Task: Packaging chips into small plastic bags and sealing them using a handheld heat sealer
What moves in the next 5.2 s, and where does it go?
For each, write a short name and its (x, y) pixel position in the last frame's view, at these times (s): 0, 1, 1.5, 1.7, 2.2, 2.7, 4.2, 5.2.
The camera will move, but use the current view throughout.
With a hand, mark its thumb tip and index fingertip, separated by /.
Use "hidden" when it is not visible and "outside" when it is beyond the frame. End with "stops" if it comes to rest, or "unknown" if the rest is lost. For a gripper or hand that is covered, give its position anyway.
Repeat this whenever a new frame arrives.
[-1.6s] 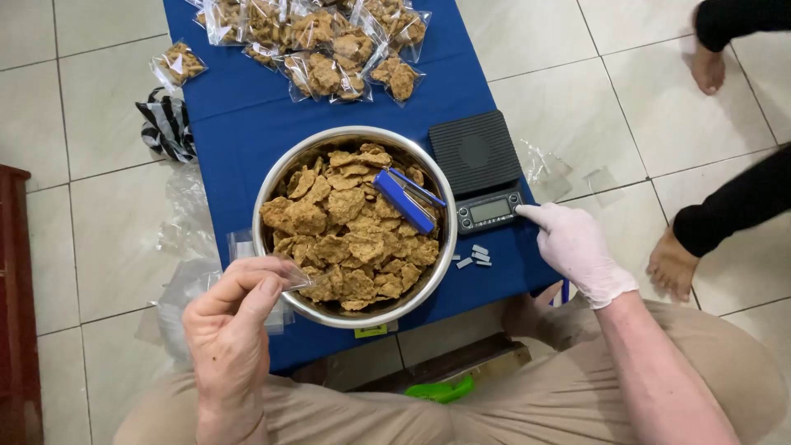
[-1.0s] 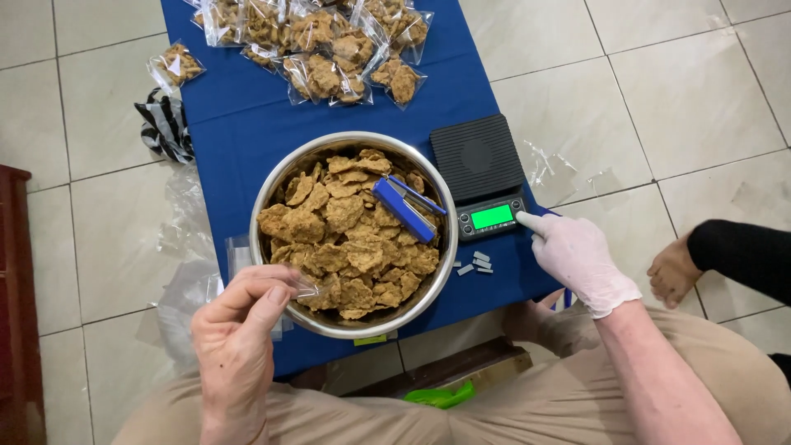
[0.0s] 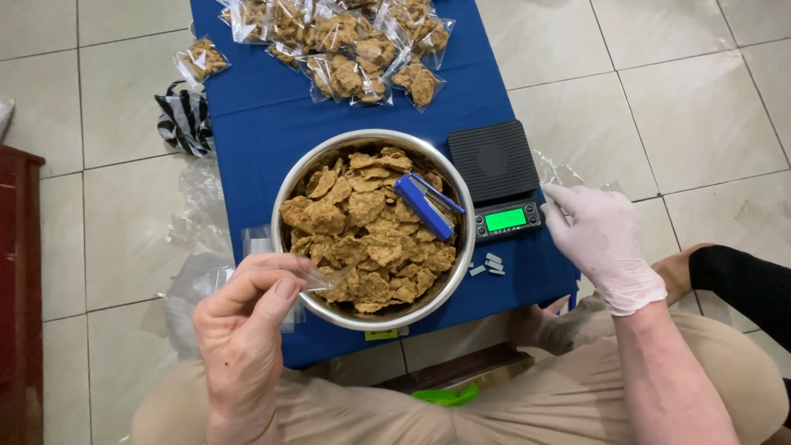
small clear plastic bag: (311, 279) (316, 261) (338, 255) (337, 260) (332, 261) (327, 275) (314, 269) (374, 283)
golden fried chip: hidden hidden (366, 231) (359, 248) (345, 255) hidden (305, 254) hidden
left hand: (295, 282)/(302, 287) (303, 266)/(311, 282) (330, 264)/(332, 279) (334, 267)/(338, 281) (339, 272)/(341, 284) (336, 271)/(338, 283) (322, 267)/(315, 237) (387, 289)/(393, 279)
right hand: (551, 202)/(543, 187) (380, 251)/(378, 242) (391, 232)/(372, 226) (393, 251)/(361, 233) (375, 257)/(348, 261) (379, 261)/(354, 273) (404, 247)/(406, 239) (390, 257)/(376, 248)

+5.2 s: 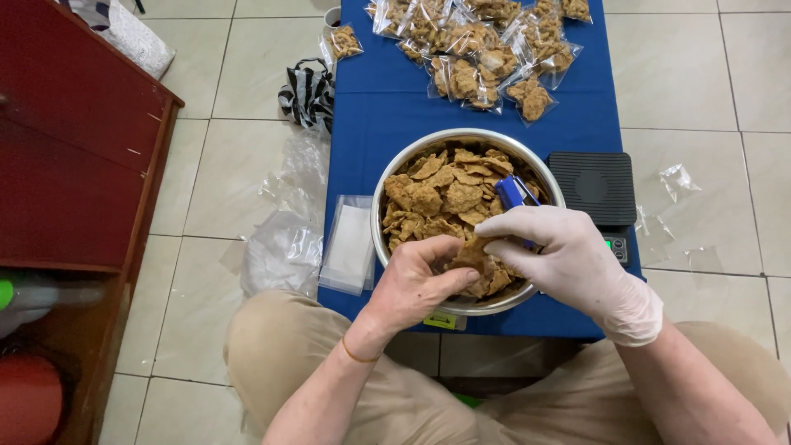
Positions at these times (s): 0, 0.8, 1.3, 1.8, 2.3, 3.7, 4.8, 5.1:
small clear plastic bag: (467, 263) (466, 274) (473, 270) (472, 269) (432, 223) (469, 246) (435, 217) (396, 198)
left hand: (478, 272)/(484, 265) (480, 283)/(476, 227) (493, 275)/(491, 256) (484, 283)/(484, 261) (446, 240)/(452, 225) (453, 268)/(468, 232) (440, 238)/(449, 222) (403, 218)/(401, 198)
right hand: (489, 244)/(479, 231) (472, 265)/(445, 252) (478, 251)/(466, 248) (484, 257)/(467, 243) (512, 215)/(494, 197) (500, 225)/(499, 230) (509, 214)/(496, 196) (488, 229)/(470, 222)

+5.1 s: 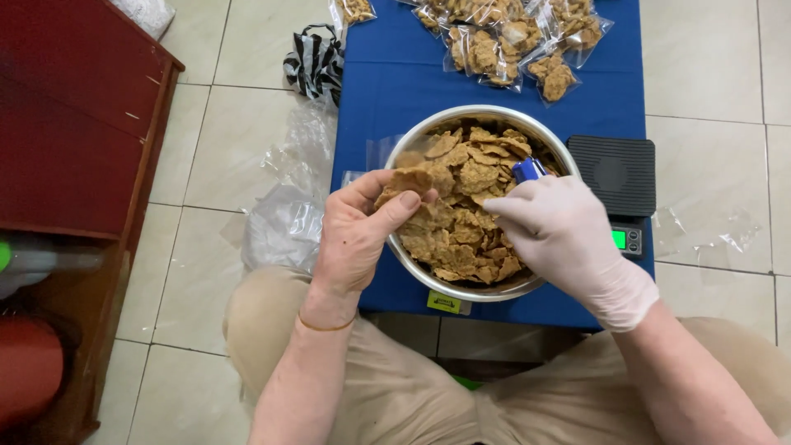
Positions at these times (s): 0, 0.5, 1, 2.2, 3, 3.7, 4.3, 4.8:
small clear plastic bag: (410, 176) (400, 180) (406, 181) (389, 176) (399, 178) (361, 166) (372, 170) (378, 169)
left hand: (417, 198)/(415, 177) (416, 192)/(415, 173) (420, 196)/(419, 175) (407, 190)/(406, 173) (414, 195)/(415, 173) (375, 176)/(378, 158) (384, 184)/(391, 164) (391, 184)/(398, 166)
right hand: (504, 213)/(485, 205) (461, 221)/(456, 223) (457, 211)/(460, 213) (479, 217)/(468, 216) (511, 176)/(499, 165) (479, 148)/(482, 152) (497, 175)/(488, 183) (495, 143)/(497, 140)

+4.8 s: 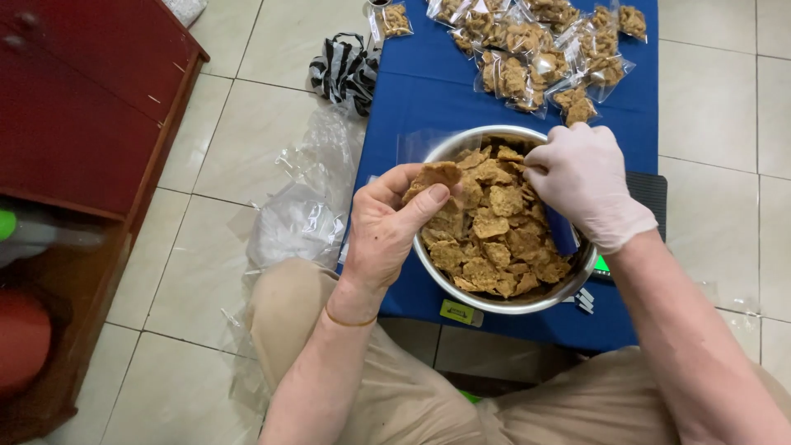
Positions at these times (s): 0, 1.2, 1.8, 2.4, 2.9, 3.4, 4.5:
small clear plastic bag: (434, 174) (513, 234) (503, 240) (497, 240) (495, 241) (495, 243) (515, 263)
golden fried chip: hidden (570, 194) (526, 238) (514, 239) hidden hidden hidden
left hand: (447, 189)/(451, 174) (517, 252)/(528, 226) (515, 257)/(526, 234) (513, 257)/(523, 234) (525, 253)/(525, 232) (528, 259)/(529, 229) (536, 266)/(528, 266)
right hand: (525, 163)/(526, 161) (581, 187)/(582, 176) (546, 237)/(523, 225) (528, 244)/(517, 228) (525, 242)/(514, 226) (525, 242)/(517, 234) (548, 246)/(543, 238)

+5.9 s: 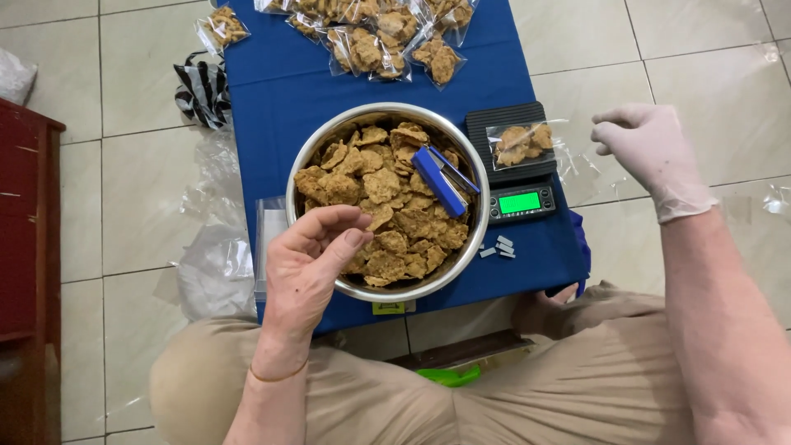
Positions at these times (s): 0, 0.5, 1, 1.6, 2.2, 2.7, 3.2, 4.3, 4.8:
small clear plastic bag: (523, 143) (523, 143) (524, 143) (559, 116) (440, 265) (426, 267) (424, 262) (405, 268) (402, 260)
left hand: (360, 235)/(360, 213) (359, 234)/(359, 212) (358, 232)/(358, 209) (367, 235)/(365, 212) (446, 302)/(420, 226) (437, 288)/(427, 243) (431, 278)/(424, 244) (395, 237)/(390, 217) (385, 243)/(383, 227)
right hand: (601, 133)/(590, 126) (592, 135)/(582, 127) (565, 136)/(565, 137) (601, 109)/(598, 109) (484, 230)/(477, 239) (448, 256)/(446, 249) (435, 248)/(427, 226) (415, 242)/(403, 227) (429, 234)/(421, 217)

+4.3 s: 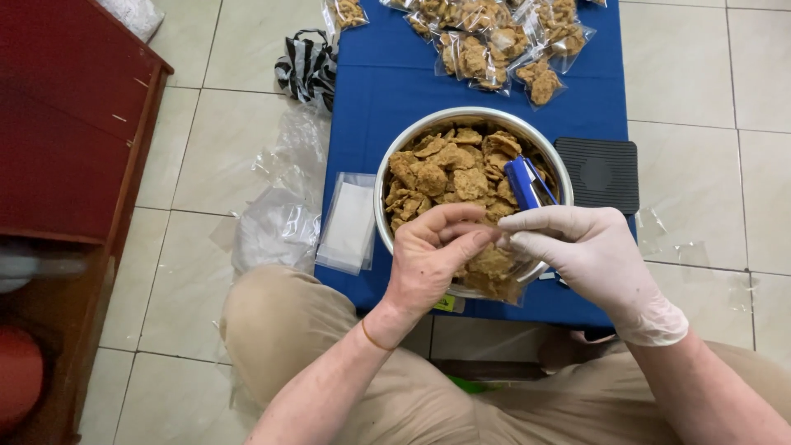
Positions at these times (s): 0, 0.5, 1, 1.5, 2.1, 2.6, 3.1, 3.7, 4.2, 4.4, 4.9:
small clear plastic bag: (494, 262) (497, 253) (498, 262) (502, 269) (502, 257) (500, 251) (504, 250) (512, 253) (462, 228) (460, 235) (468, 252)
left hand: (494, 230)/(490, 212) (484, 233)/(486, 218) (477, 234)/(483, 234) (469, 240)/(487, 240) (488, 237)/(491, 223) (467, 236)/(485, 232) (468, 239)/(486, 237) (490, 239)/(502, 228) (453, 211)/(453, 207) (456, 214)/(456, 214) (468, 231)/(471, 234)
right hand: (506, 242)/(497, 224) (523, 237)/(518, 219) (538, 243)/(522, 234) (533, 252)/(524, 243) (529, 233)/(521, 229) (525, 230)/(526, 224) (526, 230)/(531, 214) (521, 232)/(522, 218) (570, 168)/(561, 150) (508, 204)/(537, 167) (522, 190)/(507, 162)

